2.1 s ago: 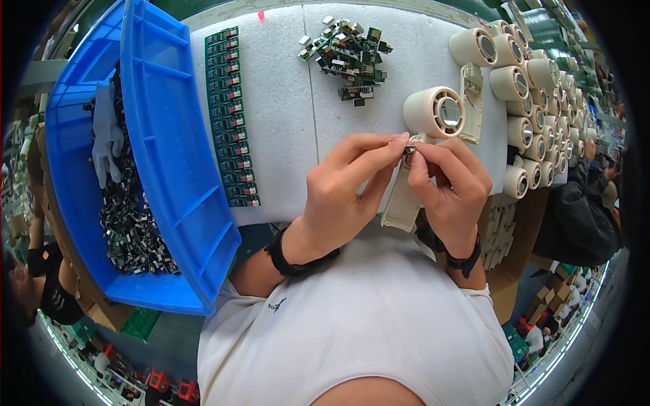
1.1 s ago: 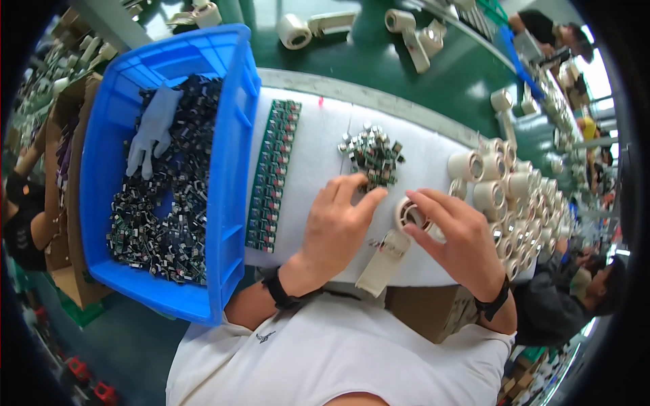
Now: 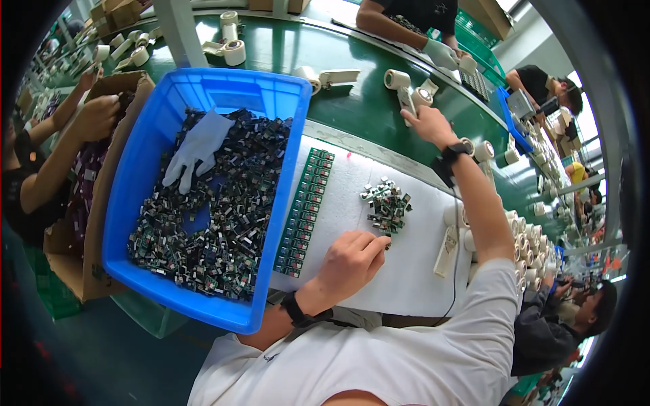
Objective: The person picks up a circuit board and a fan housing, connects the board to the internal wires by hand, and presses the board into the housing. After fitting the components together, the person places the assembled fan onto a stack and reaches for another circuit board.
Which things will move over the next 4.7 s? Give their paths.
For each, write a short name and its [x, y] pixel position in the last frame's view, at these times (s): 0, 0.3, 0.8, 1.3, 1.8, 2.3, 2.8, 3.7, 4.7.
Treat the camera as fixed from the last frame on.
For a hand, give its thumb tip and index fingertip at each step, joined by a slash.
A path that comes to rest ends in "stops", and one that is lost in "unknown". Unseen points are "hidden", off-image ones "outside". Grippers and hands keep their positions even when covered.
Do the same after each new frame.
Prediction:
cream handheld fan housing: [402, 92] [402, 104] [416, 260] [413, 259] [412, 269] stops
small green circuit board: [387, 245] [386, 254] [389, 295] [384, 305] [388, 284] [392, 263] [403, 270] [398, 261] [397, 258]
left hand: [379, 253]/[386, 242] [380, 259]/[388, 250] [383, 294]/[396, 284] [378, 311]/[391, 302] [384, 293]/[397, 280] [381, 268]/[394, 253] [386, 276]/[403, 264] [388, 270]/[400, 254] [388, 266]/[397, 252]
right hand: [406, 111]/[419, 120] [427, 121]/[427, 130] [401, 302]/[396, 308] [403, 283]/[395, 269] [396, 275]/[397, 264] [401, 271]/[401, 264] [406, 273]/[410, 268] [396, 297]/[393, 286] [389, 284]/[392, 276]

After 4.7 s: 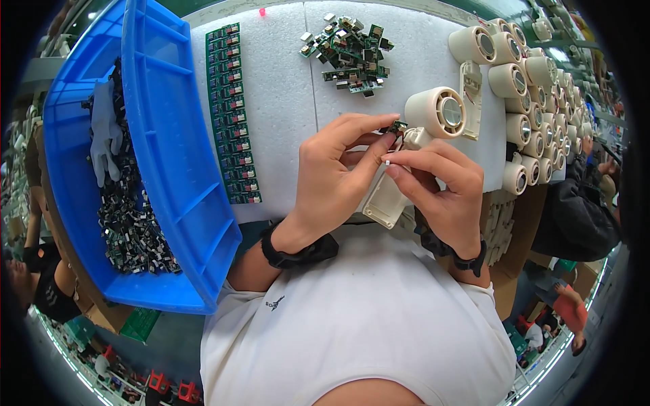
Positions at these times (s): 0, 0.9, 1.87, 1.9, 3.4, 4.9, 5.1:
cream handheld fan housing: hidden hidden hidden hidden outside [422, 133] [420, 132]
small green circuit board: [396, 128] [387, 148] [408, 142] [408, 140] hidden hidden hidden
left hand: [386, 143]/[394, 119] [363, 159]/[387, 141] [381, 155]/[407, 139] [382, 155]/[406, 137] [352, 111]/[351, 82] [394, 217]/[390, 200] [401, 221]/[394, 203]
right hand: [395, 171]/[396, 159] [412, 158]/[414, 148] [407, 155]/[411, 146] [408, 158]/[412, 146] outside [418, 166]/[405, 146] [422, 166]/[404, 152]

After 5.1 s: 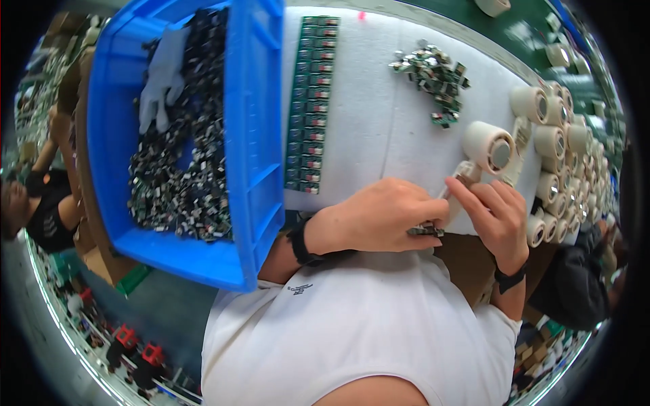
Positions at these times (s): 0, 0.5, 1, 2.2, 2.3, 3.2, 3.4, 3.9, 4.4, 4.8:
small green circuit board: [427, 230] [436, 169] [445, 166] [449, 180] [447, 177] [439, 176] [436, 177] [425, 170] [438, 180] [439, 181]
left hand: [434, 243]/[434, 225] [434, 186]/[436, 158] [433, 178]/[444, 152] [425, 188]/[446, 171] [427, 187]/[446, 168] [424, 187]/[445, 169] [415, 180]/[435, 165] [397, 170]/[416, 156] [413, 179]/[434, 166] [415, 183]/[437, 169]
right hand: [464, 198]/[454, 182] [450, 173]/[455, 161] [455, 178]/[456, 170] [453, 190]/[457, 177] [454, 194]/[458, 180] [453, 186]/[454, 176] [449, 186]/[453, 176] [448, 192]/[452, 183] stops

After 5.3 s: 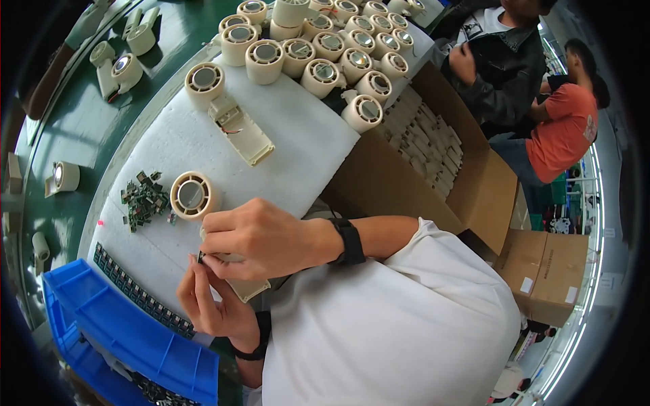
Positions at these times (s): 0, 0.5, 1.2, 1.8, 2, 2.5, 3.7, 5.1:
cream handheld fan housing: [206, 221] [206, 221] [212, 215] [219, 202] [221, 196] [133, 88] outside hidden
small green circuit board: [201, 258] [203, 248] [214, 233] [208, 226] [231, 219] [118, 102] hidden hidden
small green circuit board: hidden hidden hidden hidden hidden hidden [129, 223] [139, 234]
left hand: [207, 269]/[193, 257] [211, 261]/[195, 249] [217, 246]/[207, 227] [212, 238]/[187, 217] [159, 229]/[121, 226] [153, 216]/[138, 213] [130, 246]/[138, 249] [150, 228]/[135, 228]
right hand: [213, 261]/[214, 254] [215, 254]/[209, 245] [214, 217]/[210, 200] [225, 198]/[220, 191] [259, 217]/[252, 211] [160, 89]/[164, 103] [281, 11]/outside outside/[399, 2]

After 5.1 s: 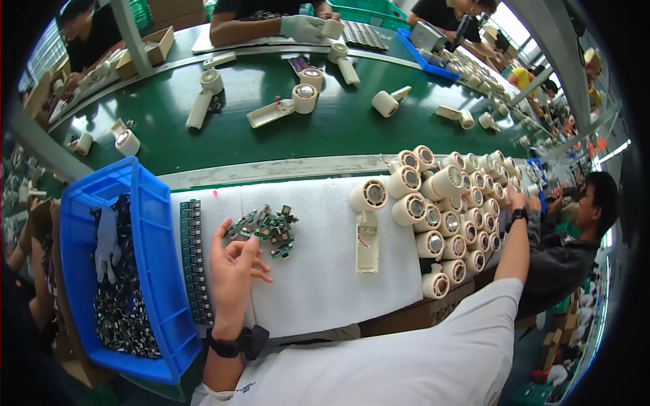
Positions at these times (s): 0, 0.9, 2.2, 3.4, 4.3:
cream handheld fan housing: [390, 101] [390, 101] [351, 275] [328, 273] [328, 273]
small green circuit board: [238, 229] [255, 266] [259, 274] [244, 278] [217, 294]
left hand: [254, 238]/[235, 220] [267, 272]/[248, 260] [268, 274]/[255, 259] [246, 277]/[244, 269] [227, 280]/[226, 268]
right hand: [510, 184]/[514, 199] [292, 118]/[302, 106] [369, 220]/[353, 237] [367, 291]/[375, 258] [315, 355]/[310, 353]

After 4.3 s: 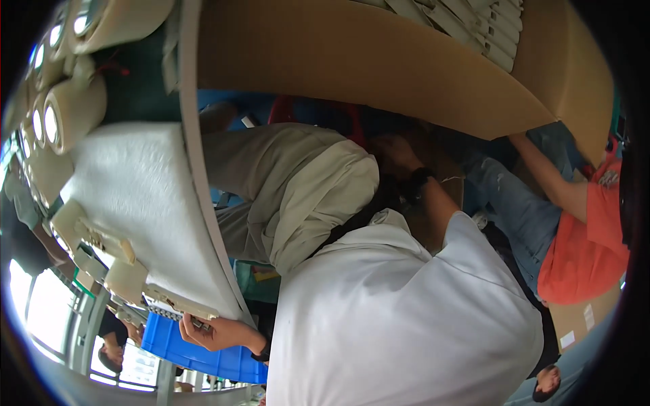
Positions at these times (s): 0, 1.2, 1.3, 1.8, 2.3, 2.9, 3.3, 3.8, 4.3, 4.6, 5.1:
small green circuit board: [201, 325] [191, 331] [192, 331] [185, 304] [180, 304] [179, 303] [179, 304] [181, 307] [188, 305] [174, 302] [169, 293]
left hand: [191, 314]/[182, 311] [185, 328]/[178, 322] [187, 330]/[179, 323] [187, 308]/[176, 304] [188, 311]/[177, 309] [197, 310]/[185, 311] [197, 302]/[182, 303] [189, 301]/[169, 309] [205, 302]/[179, 312] [190, 301]/[166, 310] [180, 293]/[163, 295]
right hand: [375, 145]/[373, 145] [384, 135]/[384, 130] [393, 140]/[393, 135] [376, 108]/[377, 105] [425, 127]/[431, 116] [186, 282]/[177, 287] [179, 283]/[165, 285] [174, 283]/[162, 283] [165, 275]/[153, 274] [165, 276]/[156, 277] [166, 278]/[161, 278]

